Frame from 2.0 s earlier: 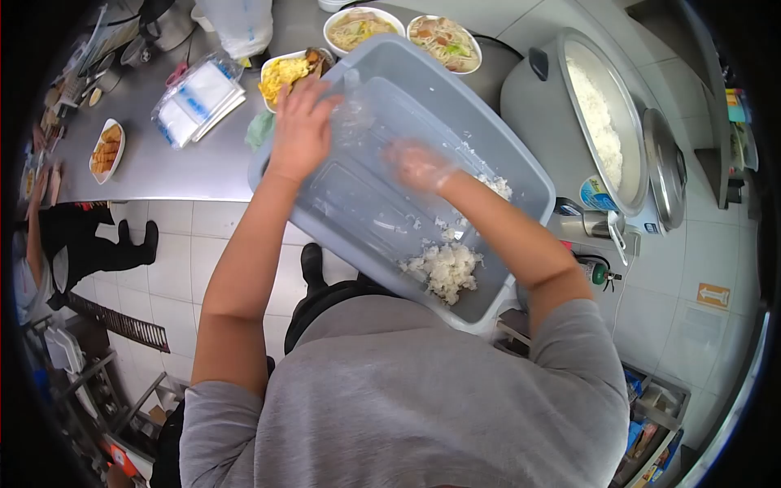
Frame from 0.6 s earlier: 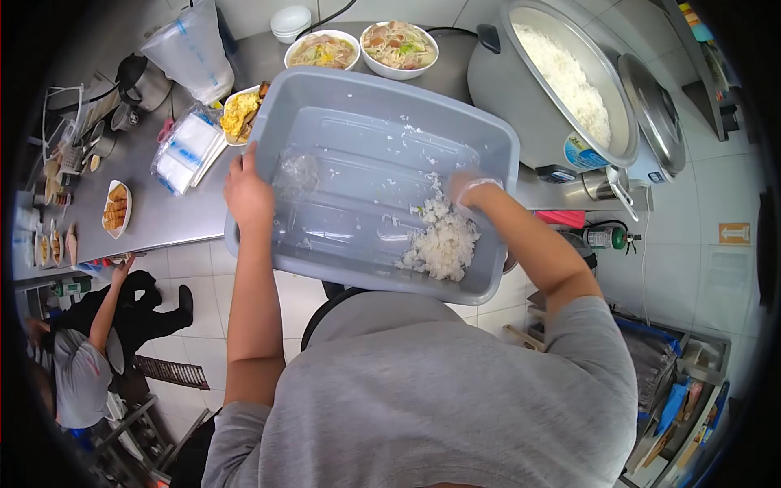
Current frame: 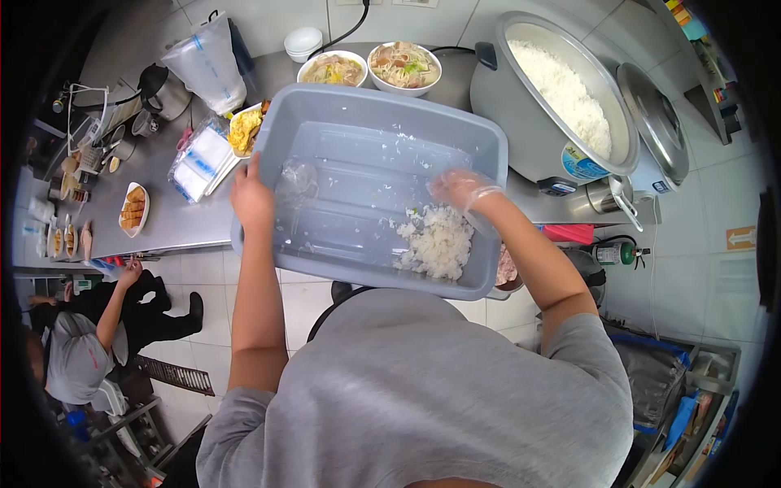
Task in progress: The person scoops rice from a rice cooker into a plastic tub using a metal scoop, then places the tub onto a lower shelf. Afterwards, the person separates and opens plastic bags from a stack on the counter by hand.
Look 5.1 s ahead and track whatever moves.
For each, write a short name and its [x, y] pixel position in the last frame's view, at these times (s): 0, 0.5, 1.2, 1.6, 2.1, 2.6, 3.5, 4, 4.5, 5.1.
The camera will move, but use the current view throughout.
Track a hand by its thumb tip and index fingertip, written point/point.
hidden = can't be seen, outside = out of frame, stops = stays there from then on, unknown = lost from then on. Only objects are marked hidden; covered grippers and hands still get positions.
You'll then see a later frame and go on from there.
gray plastic tub: [372, 192] [366, 180] [335, 185] stops
left hand: [255, 184]/[255, 155] [255, 181]/[250, 155] [234, 332]/[237, 336] unknown
right hand: [439, 194]/[438, 192] [435, 175]/[430, 170] [299, 186]/[290, 162] [129, 396]/[120, 386] [96, 377]/[95, 377] [79, 430]/[78, 425] [94, 446]/[94, 442] unknown

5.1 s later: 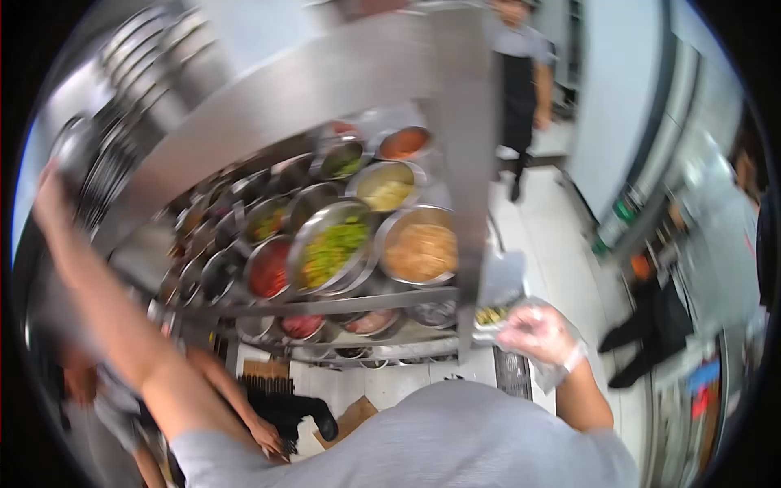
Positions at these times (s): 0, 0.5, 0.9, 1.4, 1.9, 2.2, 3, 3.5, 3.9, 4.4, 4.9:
metal scoop bowl: [73, 152] [553, 379] [705, 433] outside hidden hidden hidden hidden hidden hidden hidden
left hand: [58, 160]/[61, 159] [536, 433]/[551, 411] [682, 452]/[689, 453] unknown
right hand: [500, 340]/[506, 339] [631, 387]/[609, 383] unknown

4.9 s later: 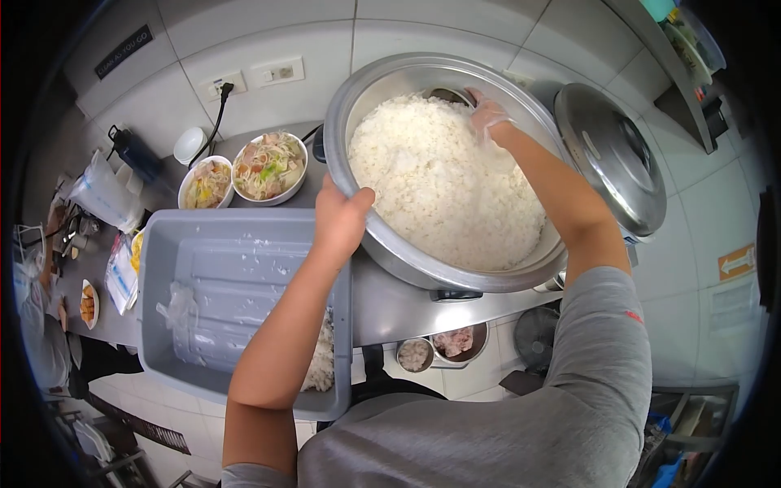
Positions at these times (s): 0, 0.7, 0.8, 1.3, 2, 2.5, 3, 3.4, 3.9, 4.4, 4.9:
metal scoop bowl: [449, 99] [441, 174] [452, 192] [443, 95] [465, 172] [450, 207] [458, 191] [495, 158] [322, 212] [255, 269] [255, 272]
left hand: [366, 190]/[354, 169] [366, 189]/[353, 168] [366, 188]/[353, 168] [365, 189]/[352, 167] [365, 187]/[349, 162] [365, 185]/[349, 160] [325, 205]/[306, 180] [148, 320]/[134, 312] [147, 324]/[138, 305] stops
right hand: [474, 114]/[466, 88] [494, 185]/[454, 148] [503, 186]/[459, 156] [475, 100]/[456, 76] [503, 188]/[478, 148] [485, 228]/[464, 195] [498, 190]/[487, 189] [529, 157]/[507, 159] [365, 223]/[356, 212] [281, 291]/[251, 252] [288, 277]/[257, 245]

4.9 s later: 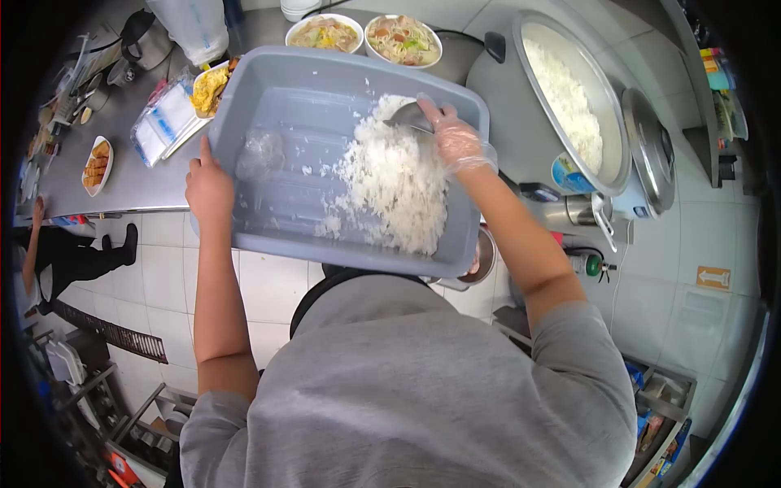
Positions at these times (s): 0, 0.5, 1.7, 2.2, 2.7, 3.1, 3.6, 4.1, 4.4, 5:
metal scoop bowl: [412, 116] [406, 156] [449, 104] [593, 72] [544, 48] [549, 78] [565, 130] [620, 93] [482, 97] [442, 147]
left hand: [214, 163]/[203, 140] [216, 163]/[205, 139] [213, 167]/[199, 144] [543, 88]/[512, 65] [548, 83]/[527, 74] [550, 81]/[531, 75] [553, 83]/[526, 72] [380, 81]/[359, 74] [314, 163]/[299, 144] [323, 182]/[315, 161]
right hand: [451, 129]/[430, 93] [451, 176]/[409, 142] [490, 123]/[470, 83] [610, 84]/[613, 63] [560, 63]/[552, 39] [568, 98]/[558, 67] [585, 146]/[581, 143] [628, 121]/[625, 124] [518, 127]/[510, 89] [487, 173]/[463, 129]

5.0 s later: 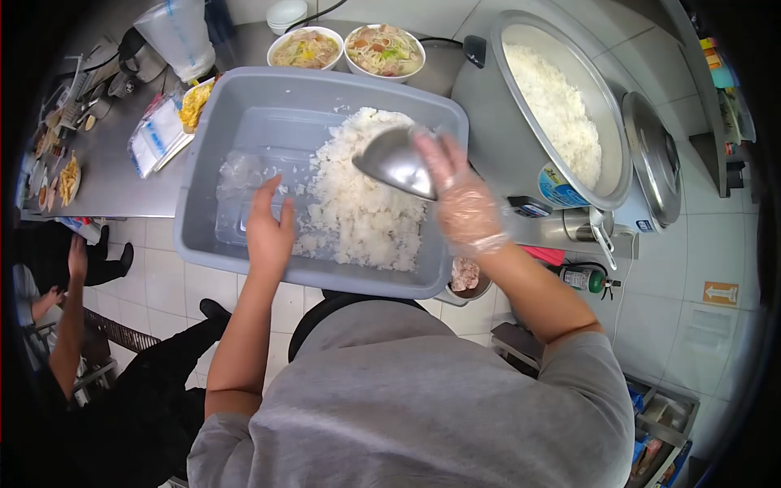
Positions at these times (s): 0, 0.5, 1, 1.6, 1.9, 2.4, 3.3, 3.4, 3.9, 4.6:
metal scoop bowl: [398, 161] [600, 102] [596, 127] [567, 150] [533, 114] [614, 100] [397, 166] [412, 152] [603, 98] [558, 126]
left hand: [285, 199]/[278, 178] [553, 182]/[559, 138] [586, 206]/[594, 147] [586, 206]/[603, 147] [592, 209]/[608, 147] [307, 141]/[278, 111] [296, 240]/[281, 208] [299, 229]/[281, 197] [551, 162]/[534, 94] [556, 162]/[543, 90]
right hand: [450, 188]/[419, 141] [622, 113]/[619, 89] [617, 146]/[608, 120] [589, 167]/[578, 137] [562, 143]/[553, 139] [624, 133]/[610, 120] [445, 200]/[416, 149] [471, 183]/[452, 129] [616, 108]/[616, 90] [590, 150]/[579, 116]

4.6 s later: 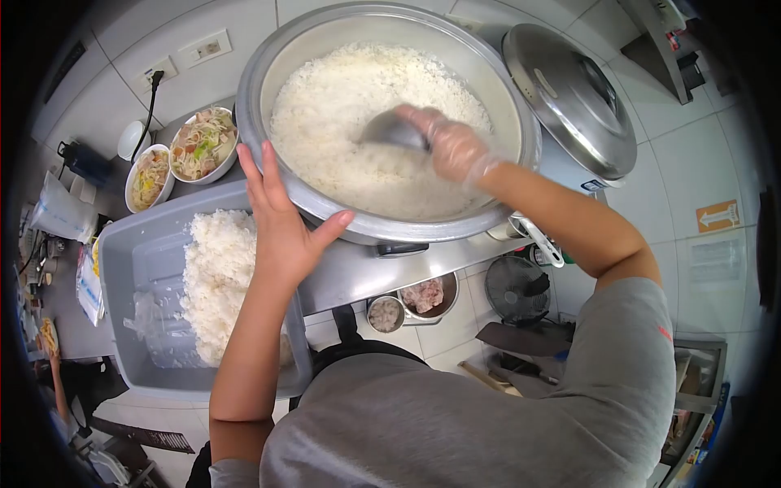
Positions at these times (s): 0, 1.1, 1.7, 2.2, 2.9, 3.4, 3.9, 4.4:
metal scoop bowl: [395, 129] [312, 110] [404, 123] [197, 231] [234, 328] [238, 334] stops
metal rice cooker lid: [570, 101] [570, 101] [570, 101] [570, 101] [570, 101] [570, 101] [565, 95] [442, 80]
left hand: [350, 214]/[265, 142] [346, 212]/[256, 143] [274, 228]/[212, 173] [152, 361]/[135, 347] [166, 366]/[148, 349] [163, 366]/[145, 350] [158, 372]/[140, 363] [155, 375]/[135, 367]
right hand: [445, 142]/[408, 105] [357, 121]/[321, 83] [443, 138]/[440, 139] [231, 261]/[176, 215] [249, 355]/[206, 332] [552, 105]/[592, 75] [603, 80]/[605, 71] [529, 32]/outside

